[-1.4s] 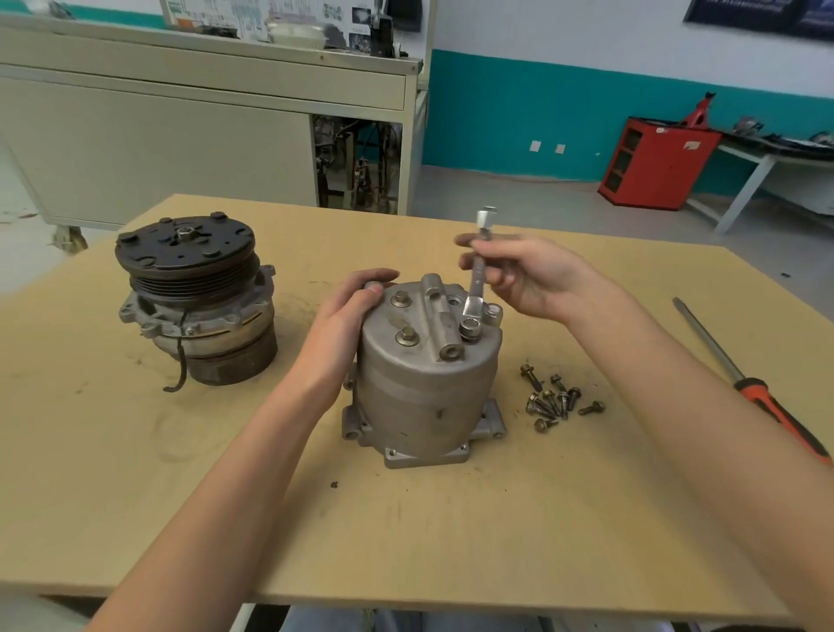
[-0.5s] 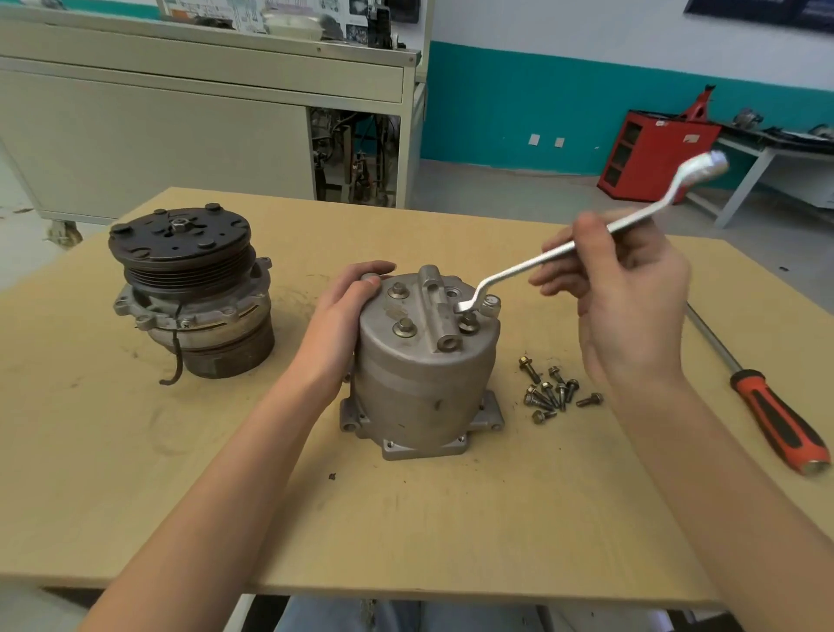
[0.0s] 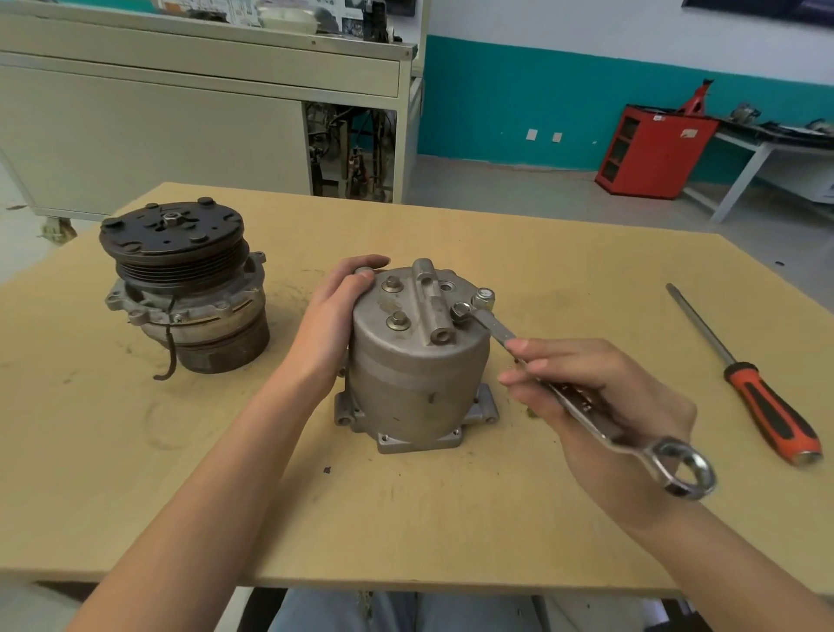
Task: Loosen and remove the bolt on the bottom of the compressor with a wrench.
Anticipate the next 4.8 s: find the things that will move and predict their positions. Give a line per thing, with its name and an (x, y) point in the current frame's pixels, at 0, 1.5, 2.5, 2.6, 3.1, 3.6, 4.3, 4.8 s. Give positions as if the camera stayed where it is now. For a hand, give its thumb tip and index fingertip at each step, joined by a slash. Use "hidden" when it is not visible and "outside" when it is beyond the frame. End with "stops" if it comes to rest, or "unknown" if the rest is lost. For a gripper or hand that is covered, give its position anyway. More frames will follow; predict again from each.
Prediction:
silver offset ring wrench: (563, 391) (521, 345) (626, 384) (629, 389) (607, 361) (531, 414) (637, 279) (603, 276)
gray metal compressor housing: (417, 357) (422, 363) (419, 365) (420, 365) (424, 369) (395, 369) (442, 358) (451, 365)
short hex flange bolt: (460, 315) (466, 324) (573, 375) (578, 378) (578, 371) stops
left hand: (376, 271)/(399, 259) (379, 275)/(406, 263) (374, 274)/(405, 262) (374, 273)/(406, 262) (369, 279)/(392, 275) (376, 331)/(376, 235) (470, 359)/(407, 233) (495, 358)/(433, 271)
right hand: (511, 382)/(529, 363) (462, 325)/(466, 321) (568, 357)/(594, 374) (573, 361)/(608, 379) (552, 311)/(556, 329) (473, 349)/(482, 386) (636, 235)/(610, 269) (603, 259)/(586, 254)

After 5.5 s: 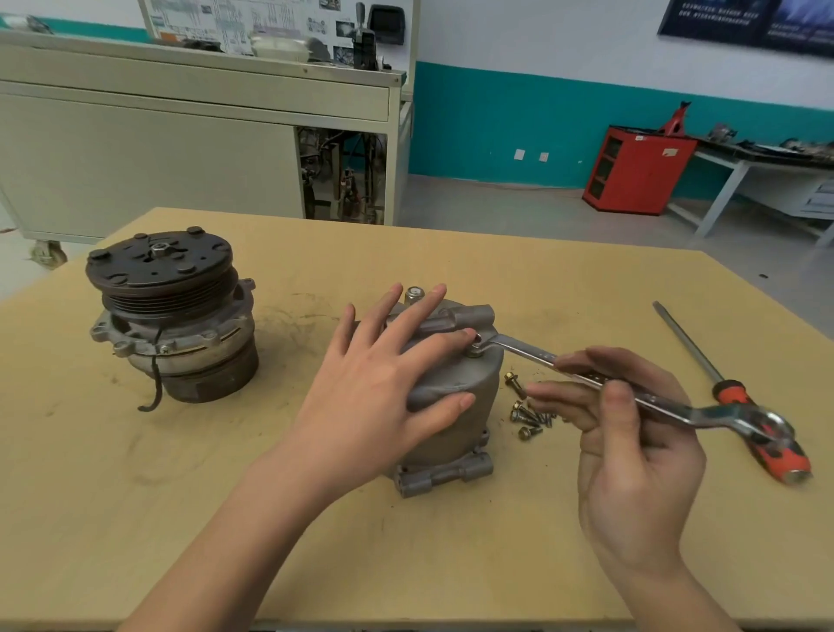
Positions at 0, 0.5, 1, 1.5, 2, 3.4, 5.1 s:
silver offset ring wrench: (609, 384) (568, 316) (475, 285) (465, 257) (539, 294) (503, 288) (576, 426)
left hand: (486, 393)/(479, 325) (469, 392)/(471, 345) (442, 378)/(398, 257) (370, 302)/(377, 279) (383, 330)/(399, 307) (376, 330)/(393, 312) (380, 334)/(394, 313)
right hand: (617, 366)/(594, 346) (585, 311)/(588, 290) (451, 237)/(464, 209) (445, 207)/(442, 211) (589, 249)/(594, 245) (496, 230)/(511, 193) (584, 443)/(579, 394)

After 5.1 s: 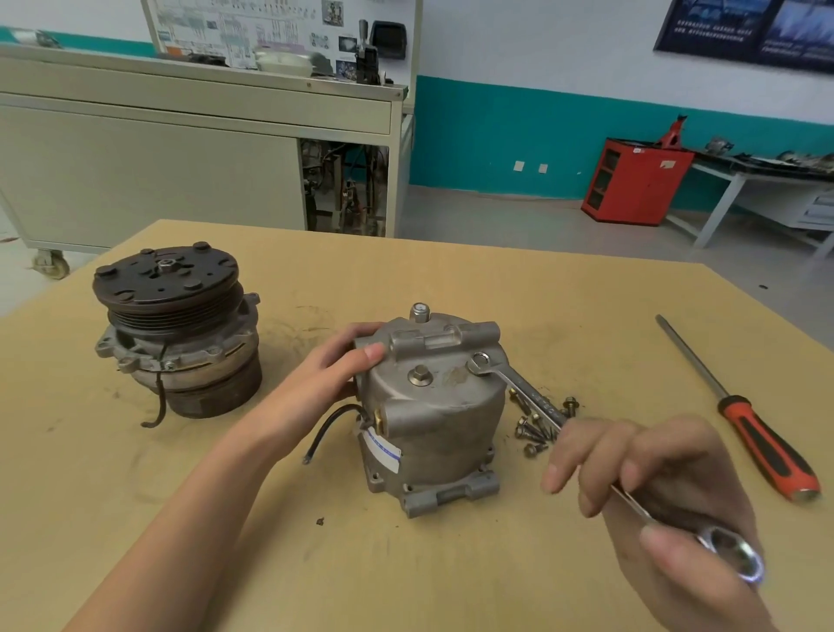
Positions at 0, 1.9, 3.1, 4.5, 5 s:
silver offset ring wrench: (586, 450) (483, 416) (453, 285) (509, 288) (505, 286)
left hand: (385, 350)/(398, 329) (382, 345)/(400, 334) (381, 341)/(393, 327) (376, 341)/(394, 327) (361, 347)/(387, 340)
right hand: (594, 466)/(589, 418) (419, 556)/(422, 535) (420, 235)/(431, 249) (519, 231)/(519, 239) (211, 310)/(237, 319)

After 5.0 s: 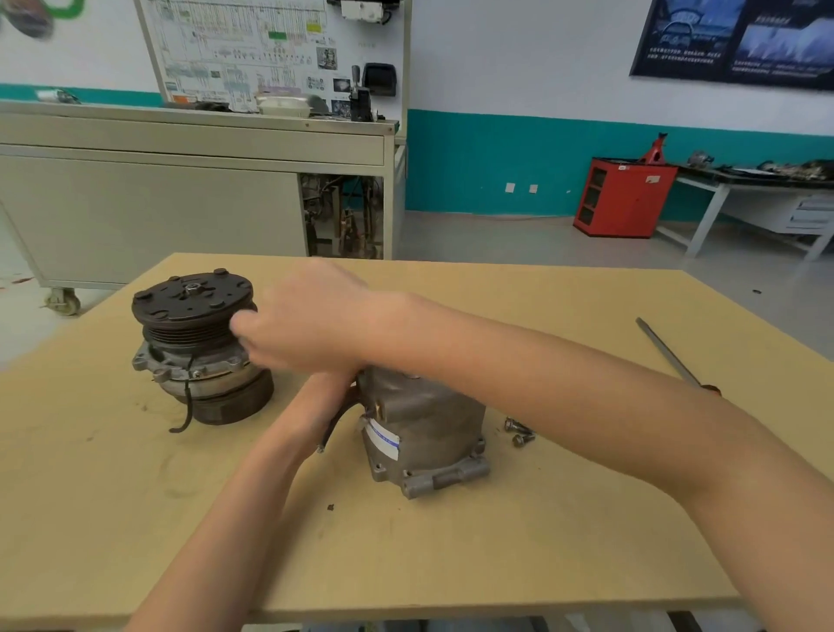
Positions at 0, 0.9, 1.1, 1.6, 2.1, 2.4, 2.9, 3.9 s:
silver offset ring wrench: (489, 295) (482, 292) (410, 298) (477, 324) (573, 361) (491, 298) (494, 300) (501, 303)
left hand: (363, 354)/(385, 347) (377, 347)/(391, 333) (379, 346)/(389, 333) (363, 342)/(384, 342) (377, 342)/(390, 335) (375, 345)/(391, 336) (363, 358)/(384, 355) (375, 348)/(388, 335)
right hand: (237, 321)/(257, 329) (479, 239)/(480, 253) (348, 247)/(363, 254) (331, 415)/(357, 417) (655, 344)/(633, 362) (506, 240)/(501, 259) (237, 352)/(241, 360) (502, 262)/(500, 267)

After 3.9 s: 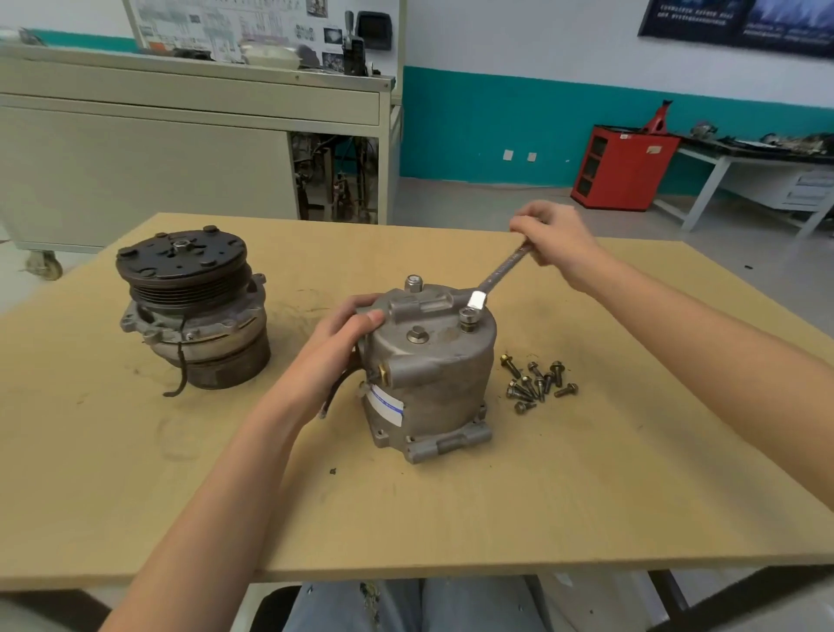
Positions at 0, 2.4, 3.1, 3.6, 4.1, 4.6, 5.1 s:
silver offset ring wrench: (504, 268) (481, 364) (555, 273) (379, 279) (464, 342) (576, 304) (385, 276)
right hand: (507, 225)/(506, 230) (442, 476)/(468, 462) (609, 216)/(605, 237) (264, 231)/(279, 238) (360, 442)/(384, 432) (637, 284)/(648, 271) (292, 237)/(291, 228)

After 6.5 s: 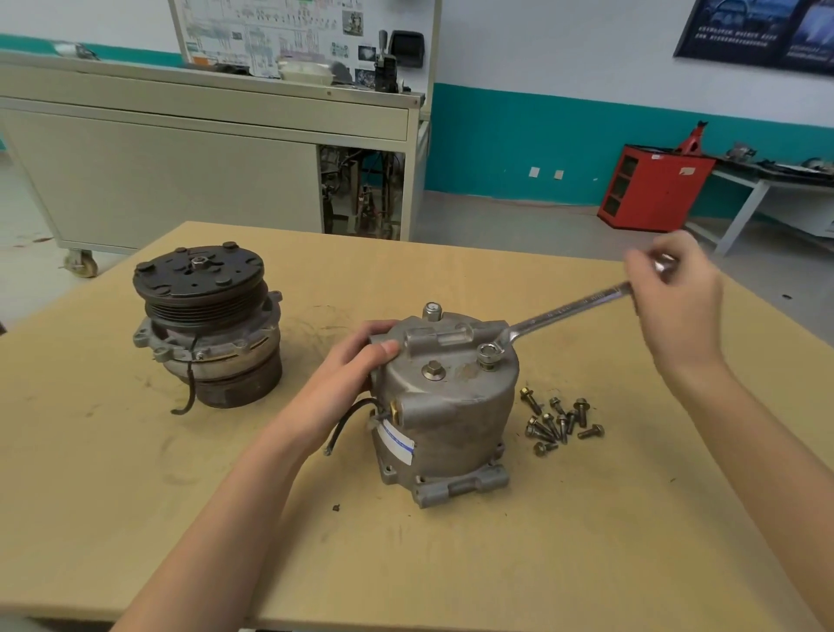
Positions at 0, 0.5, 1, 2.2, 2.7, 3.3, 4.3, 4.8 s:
silver offset ring wrench: (576, 308) (395, 322) (523, 449) (541, 315) (579, 318) (532, 334) (566, 367) (592, 341)
brass-tinted hex flange bolt: (489, 356) (490, 356) (491, 355) (490, 358) (488, 360) (486, 358) (542, 391) (533, 389)
right hand: (624, 250)/(625, 259) (282, 279)/(294, 284) (456, 449)/(508, 459) (535, 294)/(529, 310) (533, 302)/(525, 321) (484, 351)/(482, 351) (534, 372)/(547, 378) (587, 318)/(564, 331)

